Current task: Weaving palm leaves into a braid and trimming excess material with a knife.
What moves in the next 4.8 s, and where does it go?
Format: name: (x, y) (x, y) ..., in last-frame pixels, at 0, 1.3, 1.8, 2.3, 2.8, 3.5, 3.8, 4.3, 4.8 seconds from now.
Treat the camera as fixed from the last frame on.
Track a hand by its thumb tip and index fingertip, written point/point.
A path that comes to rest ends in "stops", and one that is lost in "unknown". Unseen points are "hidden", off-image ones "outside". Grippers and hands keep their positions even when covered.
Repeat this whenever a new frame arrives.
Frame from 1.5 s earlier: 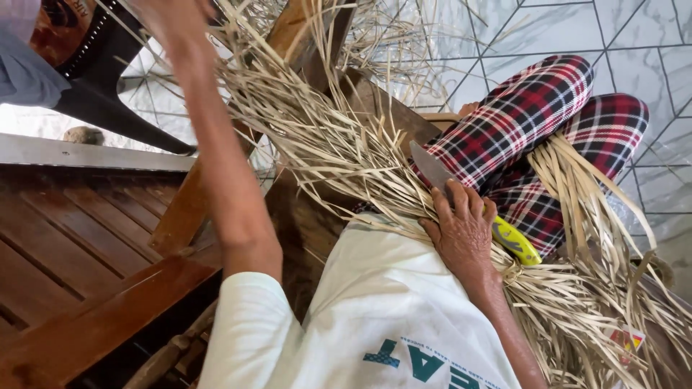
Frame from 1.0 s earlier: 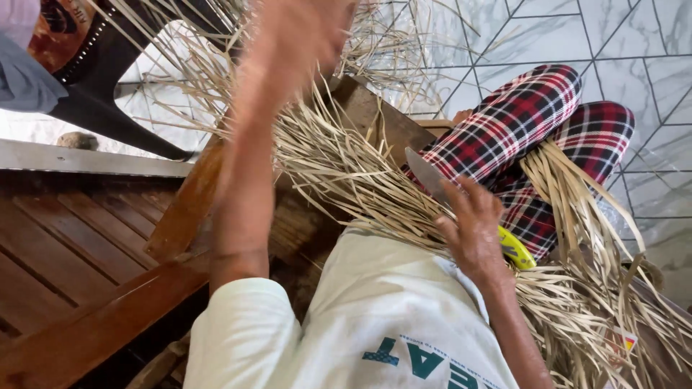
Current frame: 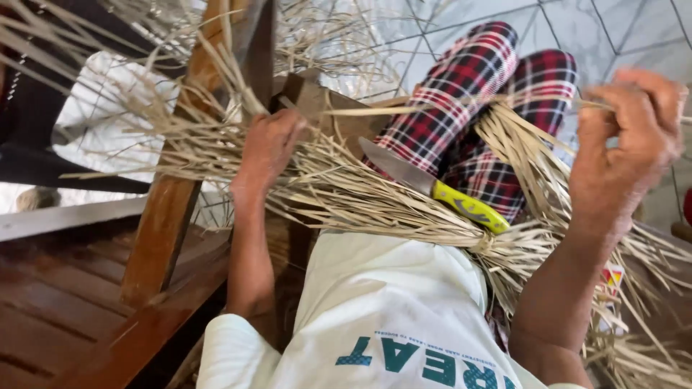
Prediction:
long dried palm leaf strip: (454, 104) (420, 87) (402, 116) (293, 69) (251, 71) (297, 52) (325, 41) (322, 73) hidden
left hand: (303, 124)/(296, 137) (351, 67)/(358, 75) (359, 130)/(356, 76) (280, 120)/(281, 100) (290, 115)/(286, 108) (75, 32)/(144, 37) (323, 61)/(336, 60) (287, 115)/(303, 123) unknown
right hand: (603, 103)/(591, 92) (398, 172)/(390, 155) (355, 123)/(347, 132) (266, 119)/(248, 90) (227, 45)/(233, 64) (300, 194)/(304, 139) (284, 140)/(279, 95) (315, 77)/(305, 76) (304, 204)/(308, 150)

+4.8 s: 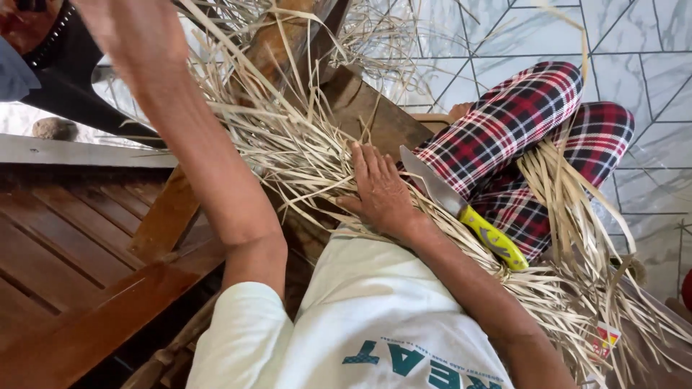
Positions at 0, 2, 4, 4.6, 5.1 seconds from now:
long dried palm leaf strip: hidden hidden (561, 142) (536, 125) (578, 160)
right hand: (340, 195)/(357, 144) outside unknown

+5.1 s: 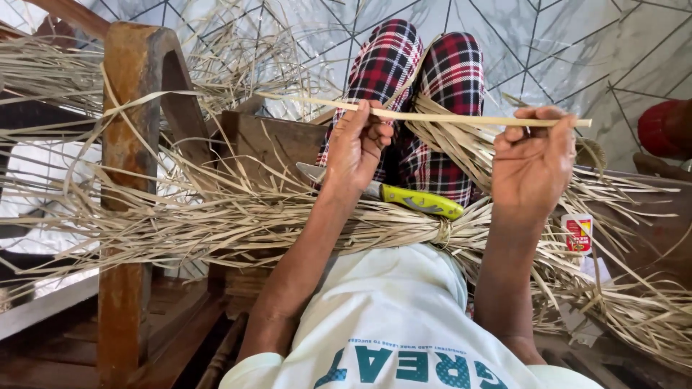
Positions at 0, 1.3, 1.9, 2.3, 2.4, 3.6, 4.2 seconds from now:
long dried palm leaf strip: (422, 117) (411, 163) (384, 137) (415, 154) (395, 134) (393, 124) (409, 128)
left hand: (369, 104)/(382, 106) (367, 157)/(398, 137) (307, 82)/(324, 100) (262, 50)/(284, 66) (281, 54)/(303, 67) (370, 94)/(396, 110) (359, 81)/(388, 89)
right hand: (558, 119)/(537, 117) (455, 96)/(428, 138) (451, 176)/(441, 183) (612, 225)/(607, 228) (605, 210)/(575, 226) (439, 169)/(434, 177) (548, 205)/(536, 218)

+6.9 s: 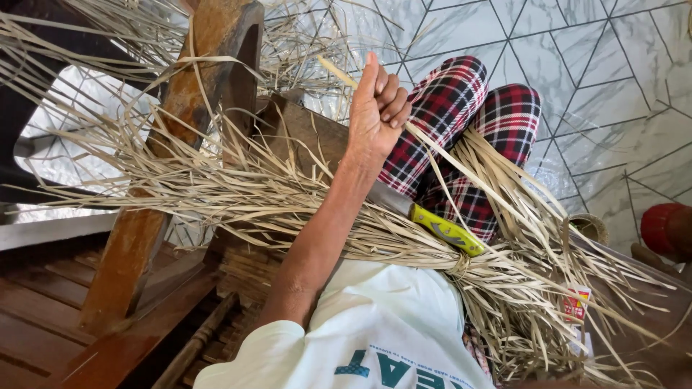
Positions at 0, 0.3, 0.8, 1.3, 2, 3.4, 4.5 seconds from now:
knife with yellow-green handle: (412, 211) (412, 211) (412, 211) (412, 211) (412, 211) (412, 211) (469, 207)
long dried palm leaf strip: (443, 153) (427, 142) (414, 140) (428, 125) (424, 125) (433, 119) (370, 80)
left hand: (372, 58)/(379, 89) (382, 61)/(394, 98) (281, 21)/(289, 45) (413, 109)/(454, 114) (340, 64)/(388, 51) (416, 91)/(460, 95) (341, 61)/(362, 59)

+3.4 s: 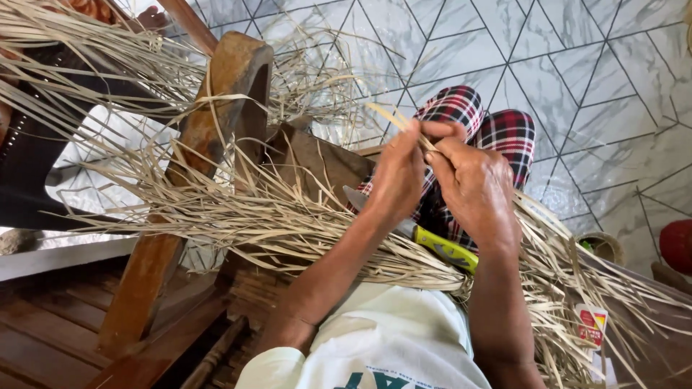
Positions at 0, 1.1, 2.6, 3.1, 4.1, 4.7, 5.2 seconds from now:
knife with yellow-green handle: (414, 232) (469, 225) (433, 221) (423, 245) (428, 225) (434, 246) (442, 230)
long dried palm leaf strip: (426, 144) (369, 109) (409, 145) (398, 161) (409, 165) (381, 149) (386, 175)
left hand: (410, 119)/(450, 121) (342, 93)/(361, 91) (402, 121)/(412, 129) (401, 107)/(405, 122) (403, 116)/(411, 126) (365, 100)/(372, 109) (389, 98)/(397, 116)
right hand: (436, 155)/(440, 171) (466, 228)/(466, 232) (428, 194)/(424, 215) (418, 235)/(407, 236) (424, 230)/(426, 197) (433, 253)/(432, 236) (447, 201)/(437, 180)

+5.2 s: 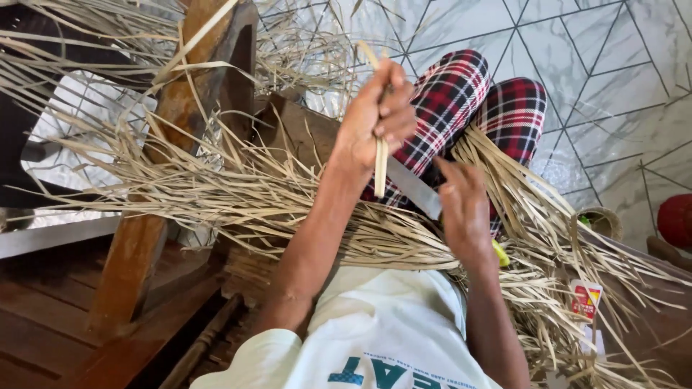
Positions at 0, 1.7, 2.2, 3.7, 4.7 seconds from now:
knife with yellow-green handle: (441, 211) (447, 211) (445, 216) (465, 176) (452, 183)
long dried palm leaf strip: (382, 151) (454, 144) (445, 144) (473, 142) (469, 164)
left hand: (387, 63)/(396, 84) (394, 145)/(386, 156) (417, 140)/(413, 153) (447, 151)/(444, 159) (438, 162)/(442, 169)

